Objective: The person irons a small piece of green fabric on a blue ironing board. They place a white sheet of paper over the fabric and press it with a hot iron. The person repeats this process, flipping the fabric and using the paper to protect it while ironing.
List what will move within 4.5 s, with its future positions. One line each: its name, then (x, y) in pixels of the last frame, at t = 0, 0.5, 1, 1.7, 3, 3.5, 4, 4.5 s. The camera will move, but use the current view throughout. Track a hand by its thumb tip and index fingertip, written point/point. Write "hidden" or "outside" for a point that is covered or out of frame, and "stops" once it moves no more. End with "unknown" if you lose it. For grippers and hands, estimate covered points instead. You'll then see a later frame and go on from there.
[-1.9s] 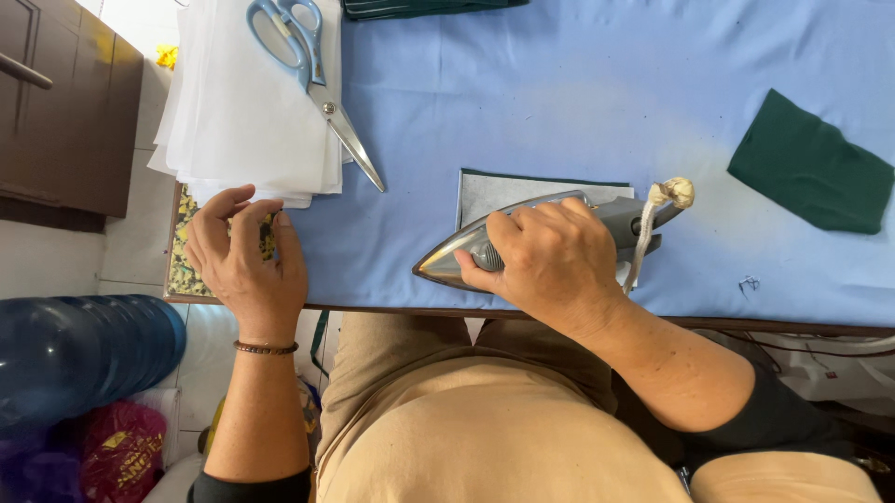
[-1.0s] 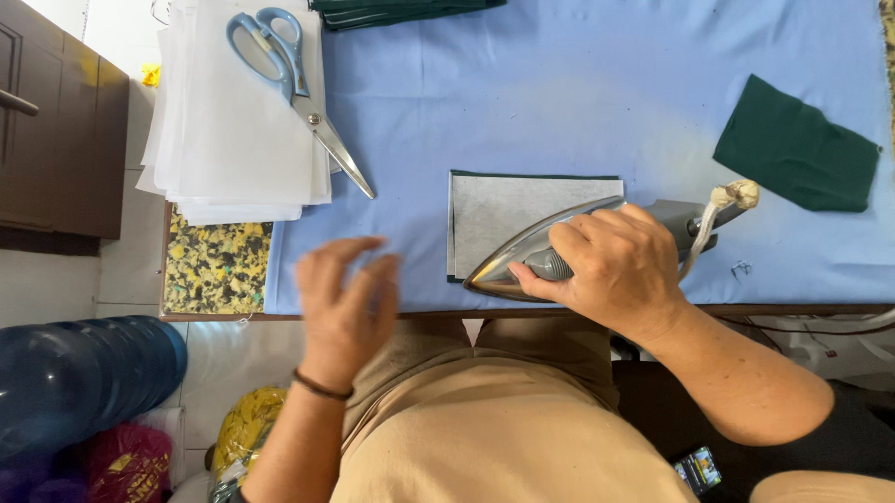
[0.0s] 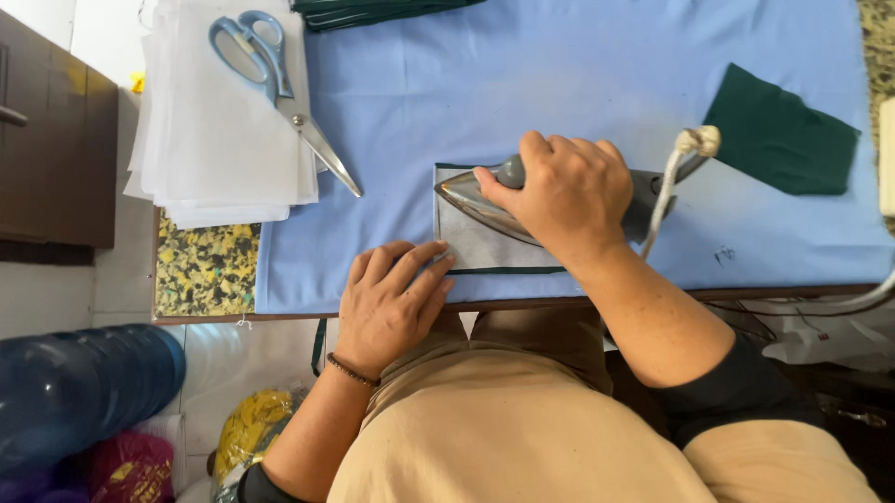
grey clothes iron: (552, 200) (562, 181) (593, 103) (602, 96) stops
dark green fabric piece: (780, 134) (780, 134) (780, 134) (780, 134) outside (538, 241) (522, 233) (533, 213)
left hand: (447, 279)/(452, 260) (447, 276)/(450, 261) (455, 277)/(459, 261) (450, 264)/(459, 253) (456, 266)/(460, 252) (432, 232)/(450, 243) (444, 220)/(441, 211) (454, 241)/(425, 175)
right hand: (481, 172)/(539, 180) (494, 152)/(550, 150) (578, 60)/(620, 16) (724, 135)/(724, 146) outside (638, 216)/(612, 202) (582, 199)/(598, 199) (594, 265)/(619, 249)

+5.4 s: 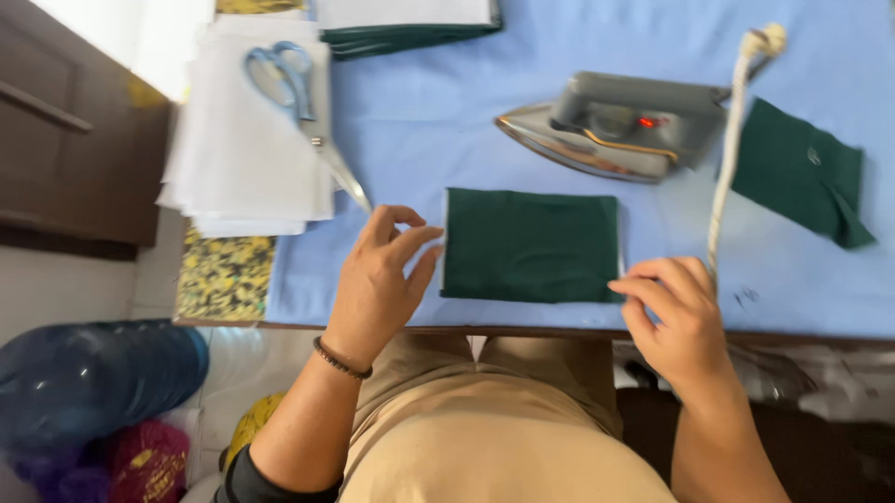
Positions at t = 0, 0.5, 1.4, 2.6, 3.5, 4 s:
white paper sheet: hidden (248, 129) (235, 158) (541, 245) (543, 242) (527, 252)
left hand: (434, 250)/(438, 233) (289, 216)/(286, 198) (152, 163)/(157, 157) (447, 261)/(459, 267) (441, 266)/(456, 259) (459, 270)/(458, 258)
right hand: (637, 287)/(615, 289) (454, 251)/(442, 255) (366, 190)/(354, 164) (602, 260)/(596, 256) (599, 264)/(600, 245) (606, 231)/(620, 214)

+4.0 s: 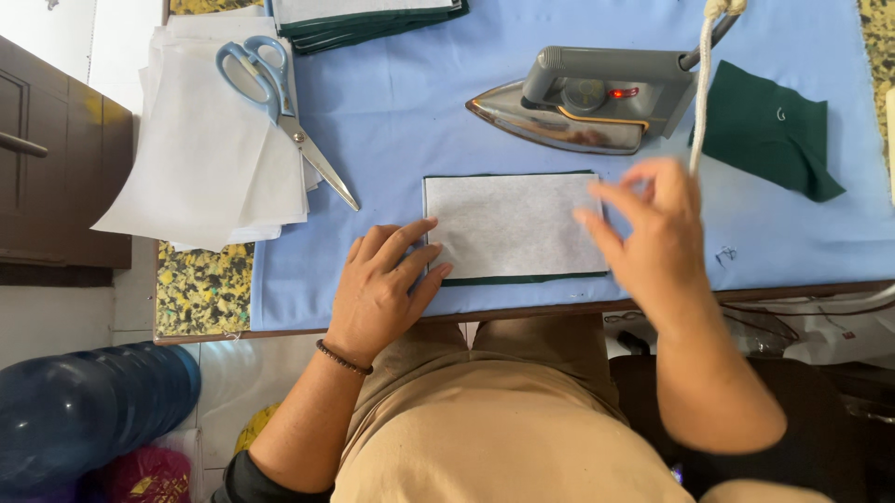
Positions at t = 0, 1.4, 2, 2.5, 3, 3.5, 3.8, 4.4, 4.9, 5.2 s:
grey clothes iron: (587, 102) (546, 190) (607, 178) (523, 192) (500, 187) (489, 234) (488, 244) (493, 245) (539, 247) (577, 236)
left hand: (440, 262)/(438, 250) (443, 265)/(434, 251) (443, 265)/(434, 250) (441, 266)/(434, 260) (439, 265)/(431, 264) (372, 286)/(331, 276) (372, 287)/(341, 269) (373, 281)/(353, 262) (396, 267)/(399, 257) (434, 270)/(422, 251)
right hand: (583, 206)/(594, 189) (487, 190)/(540, 170) (551, 167)/(616, 151) (458, 193)/(517, 177) (437, 189)/(496, 174) (428, 267)/(475, 239) (428, 271)/(480, 252) (429, 277)/(477, 253) (481, 282)/(533, 257) (516, 239)/(583, 234)

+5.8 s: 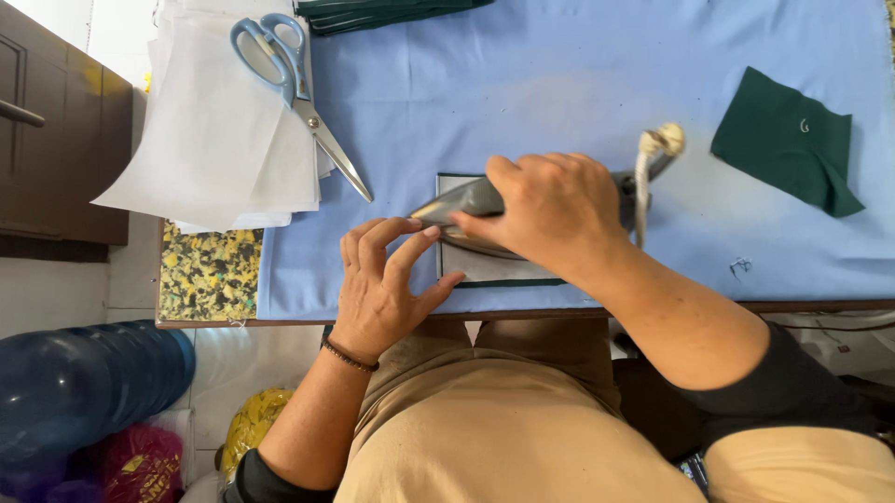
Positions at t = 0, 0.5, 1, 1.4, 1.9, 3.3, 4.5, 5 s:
grey clothes iron: (524, 214) (497, 190) (494, 191) (490, 231) (495, 240) (604, 198) (640, 189) (728, 161)
green fabric piece with white backing: hidden hidden hidden hidden hidden (442, 271) (438, 270) (435, 220)
dark green fabric piece: (515, 282) (515, 282) (515, 282) (515, 282) (515, 282) (515, 282) (534, 284) (528, 229)
white paper sheet: (503, 265) (503, 265) (503, 265) (503, 265) (503, 265) (503, 265) (535, 237) (535, 176)
left hand: (454, 266)/(435, 225) (445, 261)/(436, 228) (447, 260)/(438, 226) (366, 271)/(315, 261) (438, 185)/(432, 176) (453, 194)/(437, 186) (468, 206)/(450, 179) (470, 149)/(459, 121)
right hand: (451, 218)/(515, 202) (428, 194)/(486, 178) (425, 197)/(486, 176) (429, 265)/(474, 233) (434, 257)/(486, 239) (547, 185)/(635, 179) (578, 157)/(662, 155) (673, 118)/(771, 138)

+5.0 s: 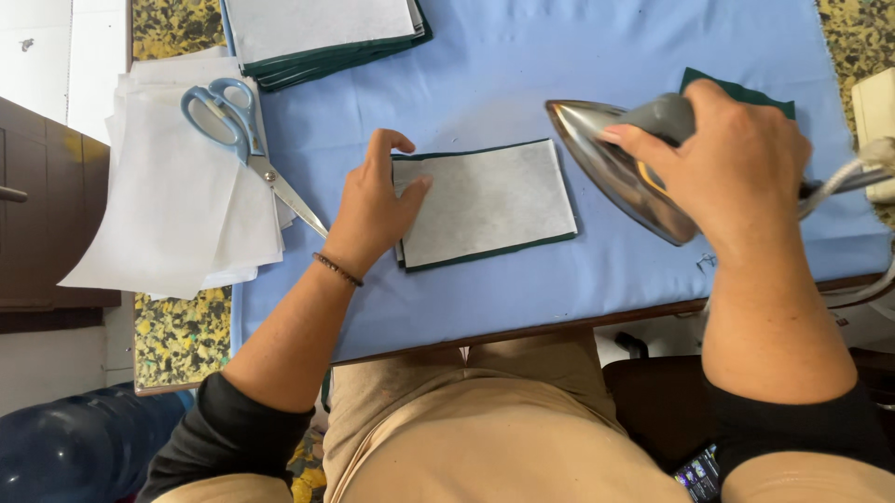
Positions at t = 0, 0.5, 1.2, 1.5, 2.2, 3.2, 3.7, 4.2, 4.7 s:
grey clothes iron: (664, 168) (529, 204) (533, 219) (531, 212) (625, 192) (625, 192) (625, 192) (625, 192) (688, 157)
dark green fabric piece: (489, 253) (457, 261) stops
dark green fabric piece with chalk mark: (748, 95) (748, 95) (748, 95) (748, 95) (748, 95) outside (592, 305) (554, 287) (484, 306)
white paper sheet: (485, 203) (464, 201) stops
left hand: (420, 183)/(406, 158) (415, 275)/(412, 245) (393, 270)/(388, 237) (407, 276)/(402, 262) (411, 275)/(410, 259) (602, 322)/(609, 313) (517, 286)/(545, 285) (487, 288)/(521, 277) (438, 330)/(447, 302)
right hand: (607, 133)/(702, 141) (458, 202)/(534, 179) (482, 246)/(530, 219) (472, 216)/(529, 189) (650, 149)/(703, 104) outside (761, 320)/(745, 315) (701, 227)/(703, 238) (714, 144)/(717, 120)

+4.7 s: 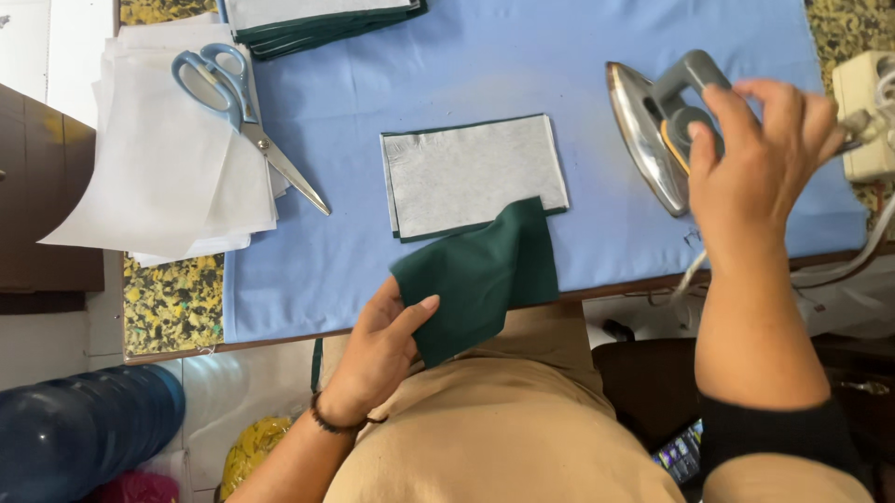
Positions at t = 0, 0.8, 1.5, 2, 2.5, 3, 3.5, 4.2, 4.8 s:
dark green fabric piece with chalk mark: (478, 279) (474, 173) (474, 173) (474, 167) (484, 184) (471, 179) (470, 173) (459, 176) (459, 176)
white paper sheet: (154, 156) (154, 156) (154, 156) (154, 156) (154, 156) (154, 156) (154, 156) (154, 156) (112, 162)
left hand: (433, 296)/(442, 271) (395, 170)/(382, 145) (402, 200)/(399, 172) (384, 229)/(411, 198) (394, 201)/(406, 192) (382, 158)/(381, 143) (382, 156)/(375, 127) (301, 196)/(301, 181) (57, 251)/(61, 243)
right hand: (703, 118)/(706, 93) (551, 152)/(570, 132) (552, 164)/(552, 145) (587, 183)/(561, 164) (578, 193)/(582, 176) (544, 130)/(545, 106) (545, 118)/(546, 99) (600, 228)/(607, 251) (491, 268)/(502, 265)

